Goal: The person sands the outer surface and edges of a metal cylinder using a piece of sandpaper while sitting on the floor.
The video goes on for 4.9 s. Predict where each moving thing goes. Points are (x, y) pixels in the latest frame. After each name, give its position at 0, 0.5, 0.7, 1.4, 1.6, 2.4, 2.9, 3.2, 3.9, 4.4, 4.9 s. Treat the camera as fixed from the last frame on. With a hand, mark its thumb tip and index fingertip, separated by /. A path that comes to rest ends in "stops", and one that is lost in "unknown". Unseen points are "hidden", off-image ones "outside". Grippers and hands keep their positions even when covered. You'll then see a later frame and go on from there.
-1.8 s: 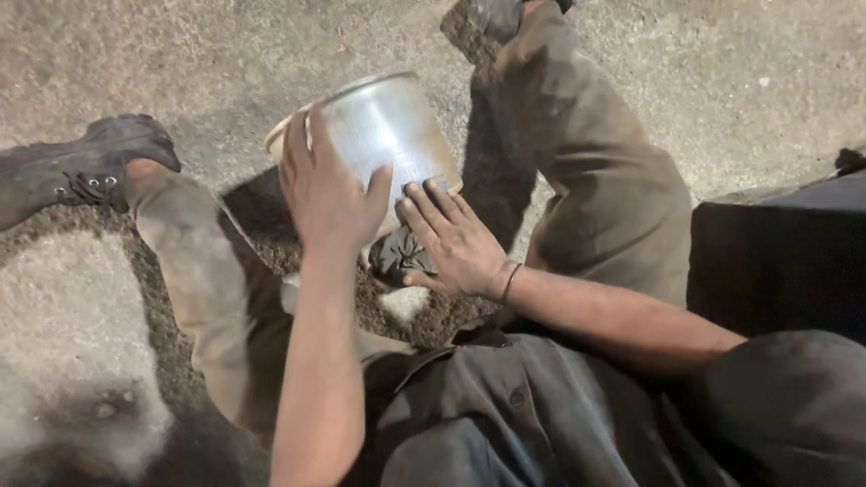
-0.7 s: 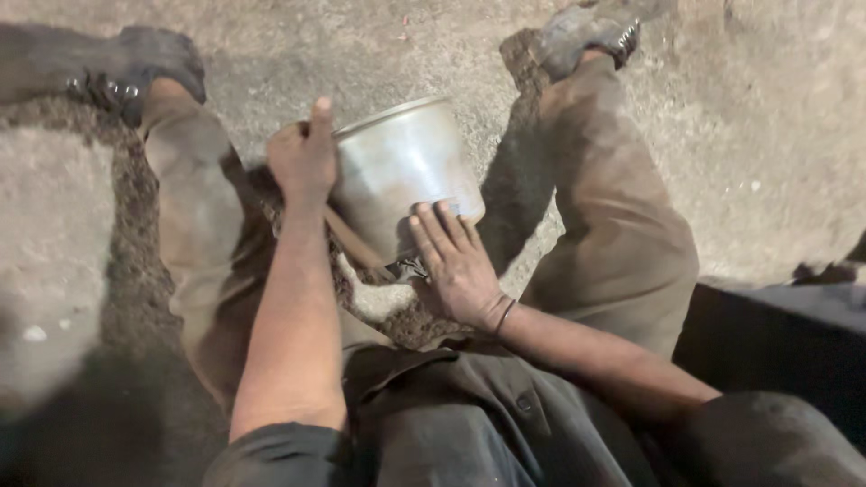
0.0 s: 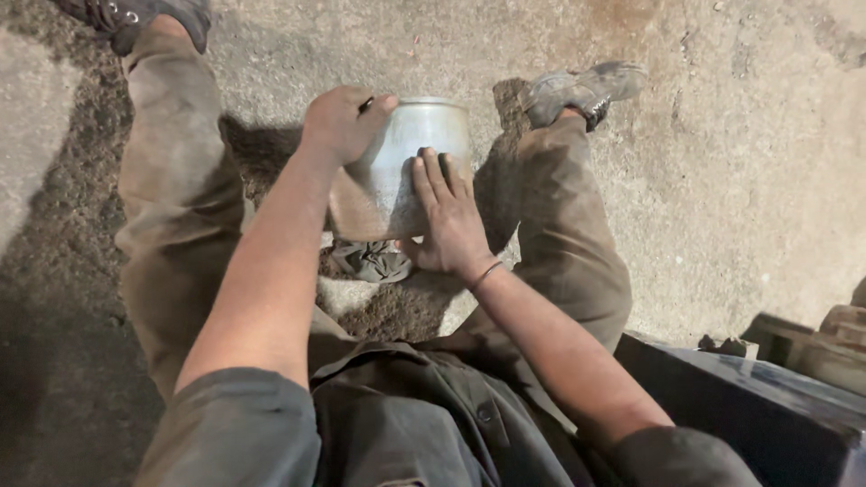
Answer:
piece of gray sandpaper: (430, 168) (432, 178) (441, 221) (432, 157) (437, 226) (423, 185) (421, 178) (425, 154) (436, 208) (432, 218) (436, 218)
left hand: (395, 102)/(370, 117) (388, 99)/(363, 110) (389, 102)/(361, 102) (388, 108)/(363, 109) (390, 104)/(363, 106) (388, 105)/(363, 103) (391, 102)/(363, 101) (389, 101)/(361, 86) (380, 102)/(354, 109) (377, 102)/(356, 113) (380, 102)/(356, 106)
right hand: (406, 245)/(425, 165) (391, 248)/(421, 173) (396, 291)/(429, 216) (392, 223)/(420, 149) (395, 294)/(419, 219) (378, 251)/(406, 174) (375, 247)/(405, 169) (374, 218)/(412, 138) (391, 279)/(432, 196) (388, 296)/(421, 213) (387, 283)/(421, 202)

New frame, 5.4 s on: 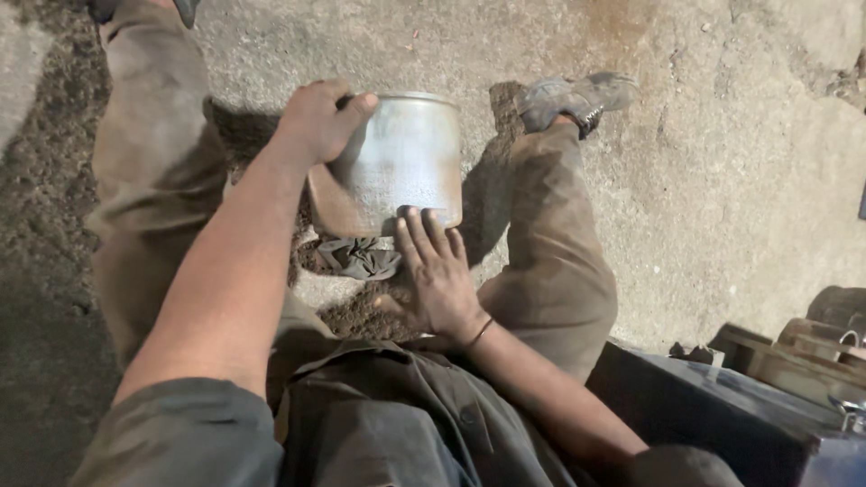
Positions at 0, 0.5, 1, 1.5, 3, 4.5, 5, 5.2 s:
piece of gray sandpaper: (419, 219) (415, 225) (406, 224) (405, 215) (418, 192) (412, 142) (409, 143) (412, 209)
left hand: (371, 101)/(346, 110) (378, 104)/(352, 109) (380, 111)/(360, 117) (380, 110)/(355, 108) (376, 108)/(346, 100) (373, 105)/(349, 98) (369, 106)/(346, 104) (373, 97)/(341, 88)
right hand: (368, 291)/(404, 207) (369, 288)/(399, 207) (369, 305)/(386, 221) (368, 297)/(384, 210) (373, 254)/(416, 177) (362, 201)/(403, 127) (358, 211)/(399, 133) (357, 280)/(395, 197)

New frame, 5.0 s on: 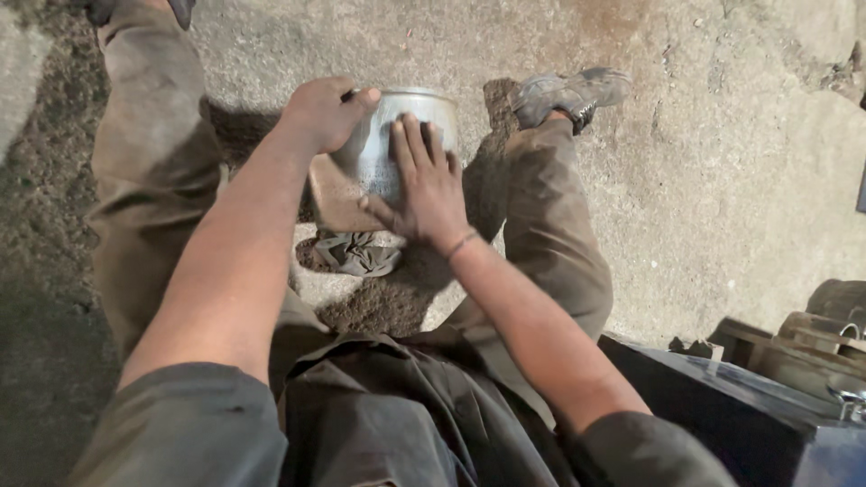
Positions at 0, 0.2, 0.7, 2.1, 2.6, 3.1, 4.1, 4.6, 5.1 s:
curved metal cylinder shell: (383, 160) (384, 157) (385, 157) (380, 157) (386, 160) (385, 152) (405, 157) stops
piece of gray sandpaper: (414, 135) (417, 202) (417, 207) (395, 191) (392, 164) (396, 179) (370, 200) (373, 237) (352, 210)
left hand: (374, 97)/(350, 95) (378, 88)/(346, 78) (373, 91)/(348, 87) (374, 86)/(358, 100) (331, 108)/(318, 88) (402, 210)/(393, 182) (405, 249)/(371, 193) (417, 296)/(377, 231) (411, 272)/(345, 194)
right hand: (363, 204)/(404, 125) (361, 273)/(400, 189) (362, 282)/(403, 196) (349, 265)/(371, 179) (356, 220)/(370, 154) (426, 187)/(439, 158) (434, 202)/(445, 171) (429, 194)/(448, 169) (429, 196)/(450, 170)

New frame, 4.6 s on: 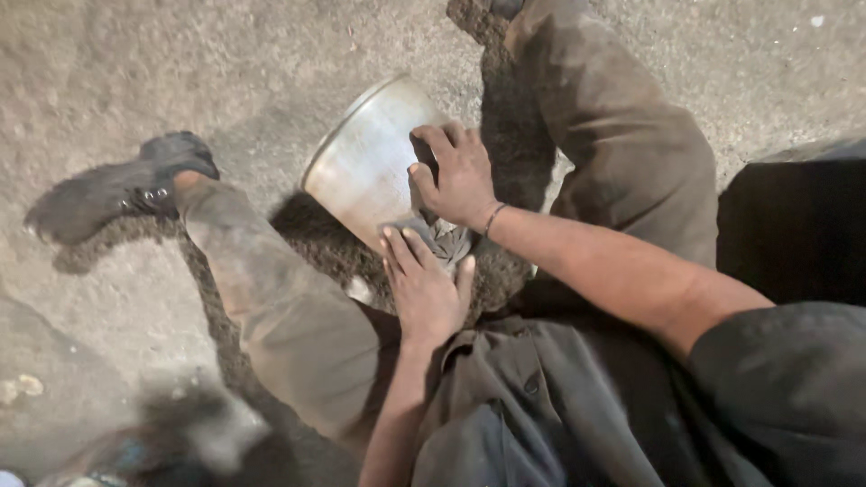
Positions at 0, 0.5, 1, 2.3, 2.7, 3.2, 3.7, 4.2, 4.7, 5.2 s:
curved metal cylinder shell: (380, 162) (384, 158) (385, 151) (376, 175) (372, 180) stops
piece of gray sandpaper: (403, 233) (381, 219) (360, 204) (359, 229) (340, 227) (357, 229) (390, 230) (394, 240) (403, 235) (379, 232)
left hand: (472, 256)/(405, 225) (461, 236)/(370, 210) (429, 213)/(344, 204) (433, 239)/(352, 231) (396, 222)/(327, 226) (450, 250)/(350, 228) (488, 273)/(386, 228) (480, 273)/(384, 227) (485, 281)/(399, 229) (474, 268)/(382, 223)
right hand: (422, 166)/(422, 133) (424, 167)/(425, 131) (422, 166)/(425, 126) (406, 176)/(433, 120) (406, 180)/(432, 127) (398, 181)/(427, 125) stops

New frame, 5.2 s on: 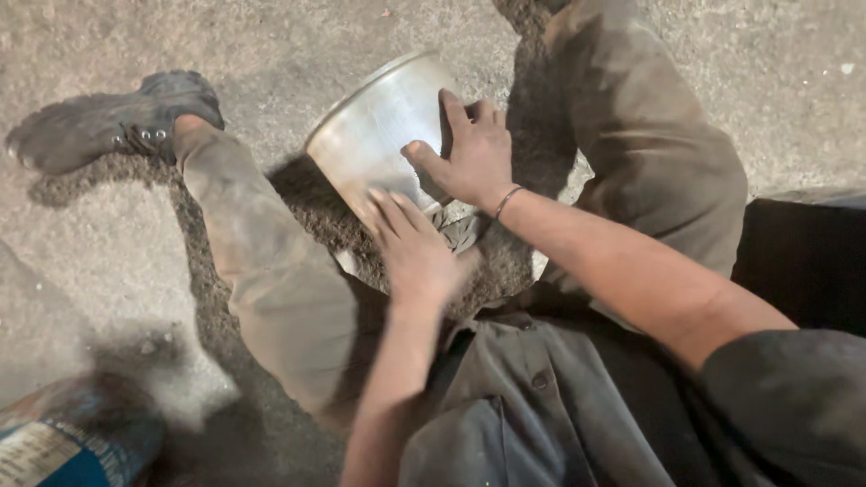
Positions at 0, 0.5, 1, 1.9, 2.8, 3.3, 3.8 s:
piece of gray sandpaper: (390, 200) (372, 162) (417, 206) (380, 212) (351, 195) (341, 169) (334, 165)
left hand: (482, 250)/(394, 191) (465, 211)/(366, 160) (484, 260)/(408, 205) (478, 242)/(371, 209) (463, 232)/(351, 199) (451, 223)/(342, 173) (443, 214)/(332, 164)

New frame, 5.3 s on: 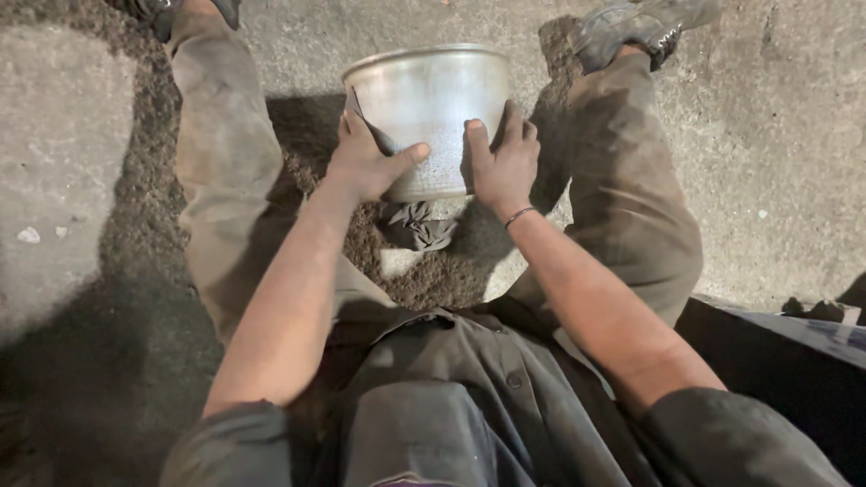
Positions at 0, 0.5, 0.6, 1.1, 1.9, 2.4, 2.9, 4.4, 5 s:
curved metal cylinder shell: (425, 122) (423, 120) (420, 119) (435, 125) (452, 122) (457, 122) (454, 124) (464, 126) (476, 142)
piece of gray sandpaper: (363, 119) (356, 130) (355, 125) (389, 126) (429, 84) (458, 80) (466, 71) (463, 70) hidden
left hand: (431, 151)/(342, 100) (433, 185)/(338, 130) (429, 190)/(338, 127) (451, 216)/(379, 124) (489, 175)/(418, 81) (499, 171)/(448, 75) (502, 166)/(456, 69) (512, 160)/(456, 61) (475, 110)/(451, 110)
right hand: (472, 128)/(514, 104) (463, 124)/(513, 94) (471, 82)/(524, 44) (466, 63)/(498, 92) (501, 73)/(507, 99) (503, 72)/(512, 93) (503, 70)/(512, 98) (520, 91)/(520, 112) (522, 126)/(518, 148)

